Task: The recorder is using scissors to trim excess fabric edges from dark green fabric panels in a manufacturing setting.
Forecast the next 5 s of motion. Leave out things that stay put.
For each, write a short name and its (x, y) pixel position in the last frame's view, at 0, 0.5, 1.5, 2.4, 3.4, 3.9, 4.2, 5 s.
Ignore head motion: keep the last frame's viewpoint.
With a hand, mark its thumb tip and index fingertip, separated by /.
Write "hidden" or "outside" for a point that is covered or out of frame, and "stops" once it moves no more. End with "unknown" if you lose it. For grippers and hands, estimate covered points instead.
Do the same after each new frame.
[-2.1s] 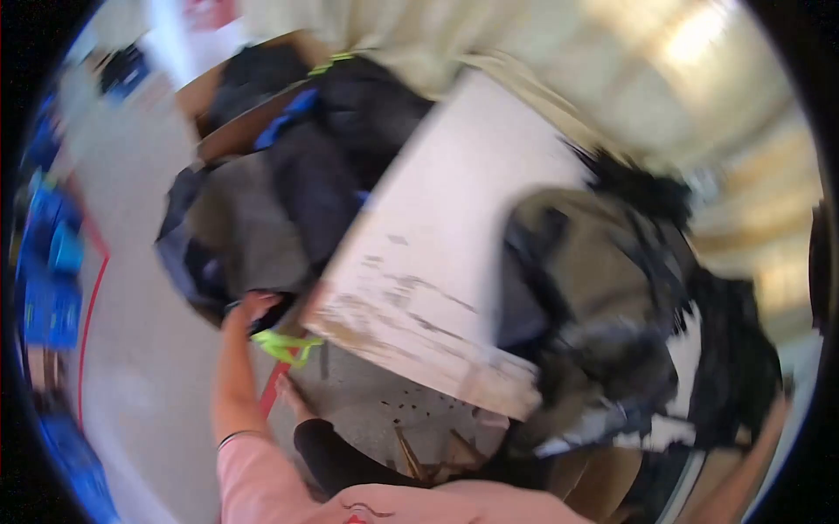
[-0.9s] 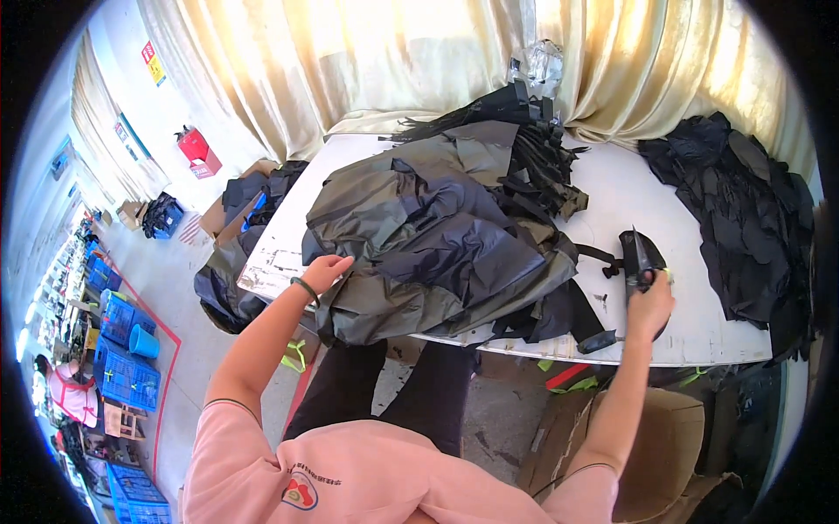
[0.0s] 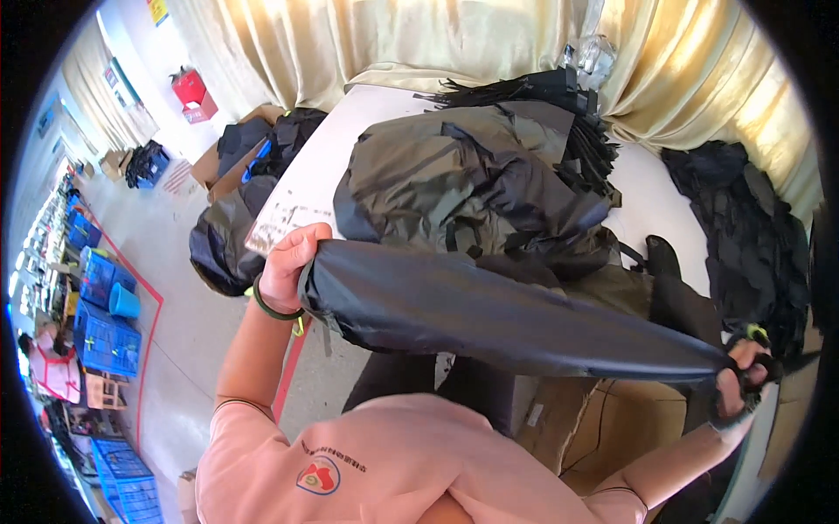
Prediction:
scissors: (750, 367) (616, 341) (539, 384) (550, 377) (563, 388) (471, 359) (449, 356) (478, 361)
dark green and black fabric panel: (505, 314) (465, 376) (438, 388) (444, 385) (447, 382) (423, 385) stops
left hand: (306, 232)/(319, 251) (344, 310)/(345, 306) (355, 360)/(352, 352) (369, 359)/(370, 344) (361, 370)/(360, 358) (392, 362)/(394, 349) stops
right hand: (726, 377)/(740, 360) (613, 352)/(624, 345) (544, 403)/(539, 386) (551, 397)/(569, 378) (560, 410)/(580, 394) (477, 391)/(494, 362) (467, 380)/(470, 350) (479, 387)/(489, 360)

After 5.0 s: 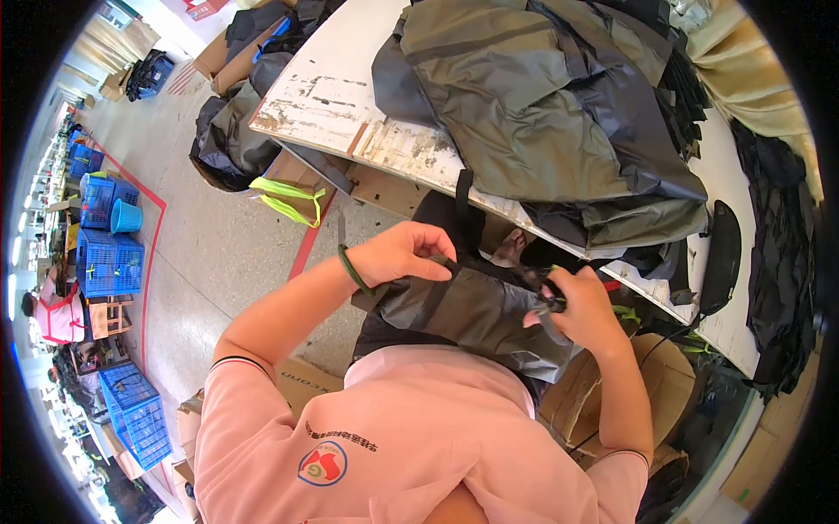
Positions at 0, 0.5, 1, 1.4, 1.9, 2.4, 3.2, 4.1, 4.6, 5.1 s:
scissors: (543, 293) (572, 359) (667, 338) (611, 317) (591, 349) (567, 331) (607, 343) (485, 306) (487, 308) (490, 310)
dark green and black fabric panel: (461, 312) (472, 289) (460, 268) (470, 267) (480, 277) (472, 275) (465, 292) (441, 301) stops
left hand: (446, 279)/(451, 265) (362, 284)/(358, 226) (309, 193)/(337, 186) (337, 239)/(327, 228) (398, 292)/(410, 279) (384, 288)/(385, 285) (396, 293)/(398, 281) (424, 316)/(434, 298) unknown
right hand: (538, 327)/(557, 294) (564, 371)/(575, 349) (639, 350)/(656, 341) (600, 337)/(617, 311) (576, 360)/(591, 342) (567, 344)/(570, 327) (596, 350)/(606, 340) (494, 348)/(523, 308) (511, 343)/(524, 314) (512, 345)/(527, 316)

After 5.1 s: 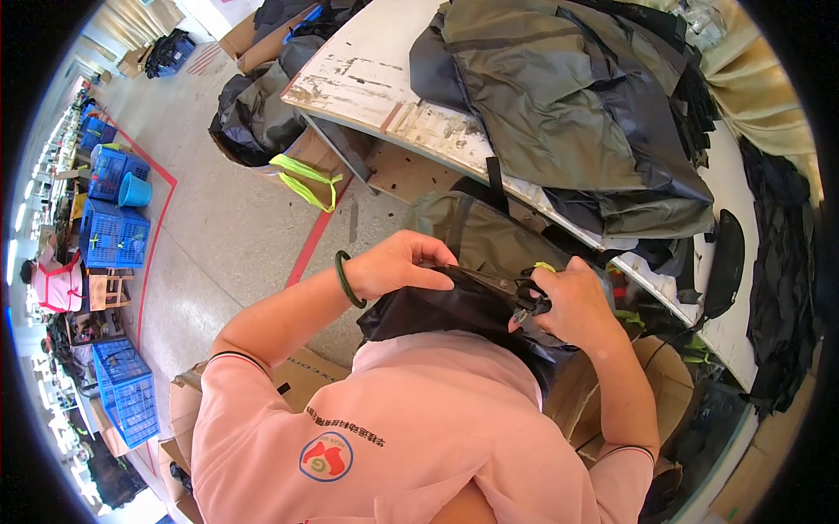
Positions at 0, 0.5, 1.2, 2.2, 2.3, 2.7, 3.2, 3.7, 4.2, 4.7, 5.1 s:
scissors: (511, 288) (511, 288) (569, 296) (633, 301) (633, 301) (632, 301) (622, 316) (588, 329) (587, 334) (625, 319) (637, 259)
dark green and black fabric panel: (469, 278) (471, 278) (468, 273) (474, 268) (474, 268) (489, 272) (488, 275) (486, 272) (489, 281) (477, 274) (233, 101)
left hand: (447, 288)/(457, 274) (446, 287)/(456, 273) (422, 243)/(428, 233) (368, 180)/(372, 173) (368, 180)/(372, 174) (476, 275)/(493, 270) (536, 310)/(543, 303) (538, 307)/(542, 303) (541, 313)/(543, 309) (430, 275)/(448, 259) (169, 59)/(171, 48)
right hand: (530, 325)/(546, 295) (515, 332)/(543, 294) (562, 316)/(576, 292) (602, 323)/(613, 317) (602, 323)/(613, 317) (603, 321)/(614, 315) (598, 330)/(614, 324) (602, 362)/(618, 336) (599, 372)/(616, 348) (610, 344)/(633, 330) (610, 281)/(636, 271)

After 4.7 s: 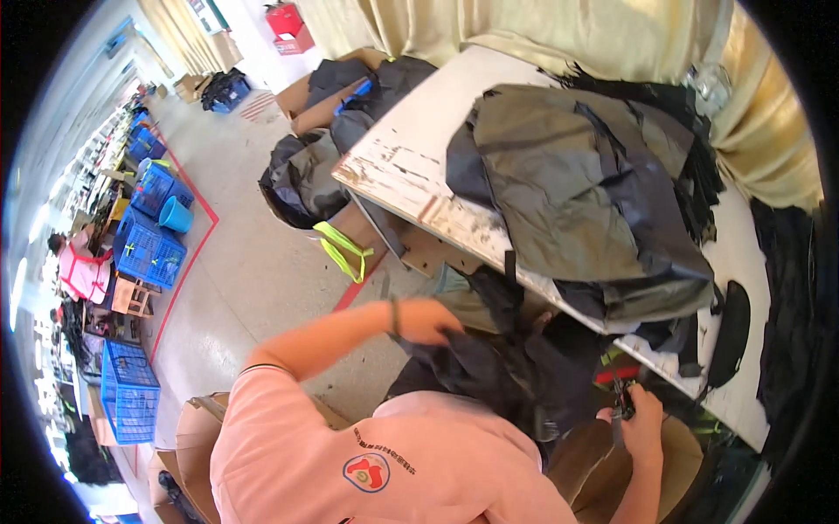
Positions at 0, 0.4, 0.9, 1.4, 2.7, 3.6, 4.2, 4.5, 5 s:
scissors: (621, 393) (633, 339) (641, 255) (645, 290) (679, 382) (537, 353) (600, 386) (594, 390) (593, 402)
dark green and black fabric panel: (492, 351) (284, 164) (304, 162) stops
dark green and black fabric panel: (583, 203) (583, 203) (583, 205) (549, 220) (508, 360) (489, 372) (490, 365) (496, 366) (484, 361)
left hand: (447, 350)/(465, 338) (229, 111)/(232, 100) (481, 124)/(477, 139) (433, 198)/(441, 192) (456, 281)/(458, 266) (485, 345)/(488, 334) (449, 318)/(450, 307) (534, 348)/(536, 337) (550, 389)/(550, 382)
right hand: (607, 416)/(629, 403) (607, 359)/(632, 349) (630, 274)/(649, 265) (634, 298)/(651, 285) (651, 401)/(667, 395) (550, 381)/(564, 354) (591, 402)/(607, 386) (580, 407)/(594, 396) (579, 419)/(595, 408)

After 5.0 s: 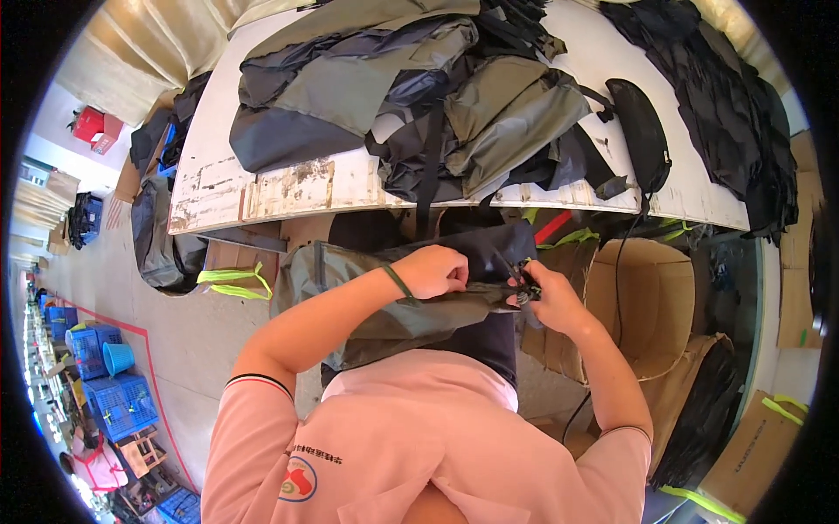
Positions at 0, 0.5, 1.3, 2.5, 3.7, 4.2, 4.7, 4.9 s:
scissors: (519, 279) (523, 277) (538, 292) (542, 314) (451, 246) (419, 239) stops
dark green and black fabric panel: (400, 299) (402, 301) (400, 304) (394, 294) (376, 309) (368, 295) (372, 300) (372, 300)
left hand: (462, 293)/(458, 286) (479, 306)/(481, 291) (480, 306)/(483, 297) (305, 343)/(299, 312) (345, 278)/(354, 258) (356, 268)/(364, 246) stops
right hand: (515, 304)/(526, 284) (514, 306)/(525, 276) (575, 321)/(581, 290) (525, 331)/(533, 314) (463, 294)/(479, 241) (444, 275)/(450, 227) (444, 281)/(453, 231) (439, 282)/(450, 231)

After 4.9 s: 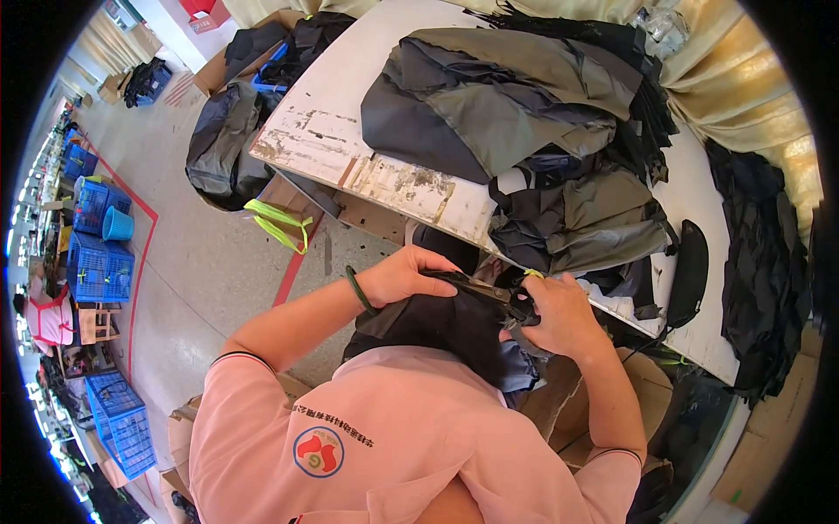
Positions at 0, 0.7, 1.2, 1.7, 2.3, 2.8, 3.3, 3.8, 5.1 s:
scissors: (510, 297) (558, 312) (517, 318) (562, 307) (567, 346) (566, 347) (610, 327) (670, 236) (692, 369)
dark green and black fabric panel: (446, 324) (458, 275) (448, 265) (494, 309) (481, 326) (481, 329) (480, 312) (203, 132) (246, 122)
dark green and black fabric panel: (579, 223) (579, 223) (579, 223) (579, 223) (579, 223) (579, 223) (579, 223) (579, 223) (524, 235)
left hand: (449, 295)/(464, 280) (389, 204)/(397, 193) (363, 186)/(370, 178) (454, 313)/(489, 280) (512, 338)/(516, 331) (515, 343)/(513, 336) (452, 284)/(457, 278) (178, 97)/(165, 83) (350, 173)/(327, 159)
right hand: (508, 335)/(534, 300) (537, 351)/(555, 327) (486, 335)/(521, 308) (530, 345)/(543, 325) (582, 378)/(598, 350) (582, 379)/(597, 352) (608, 353)/(618, 332) (643, 244)/(659, 254) (656, 369)/(676, 366)

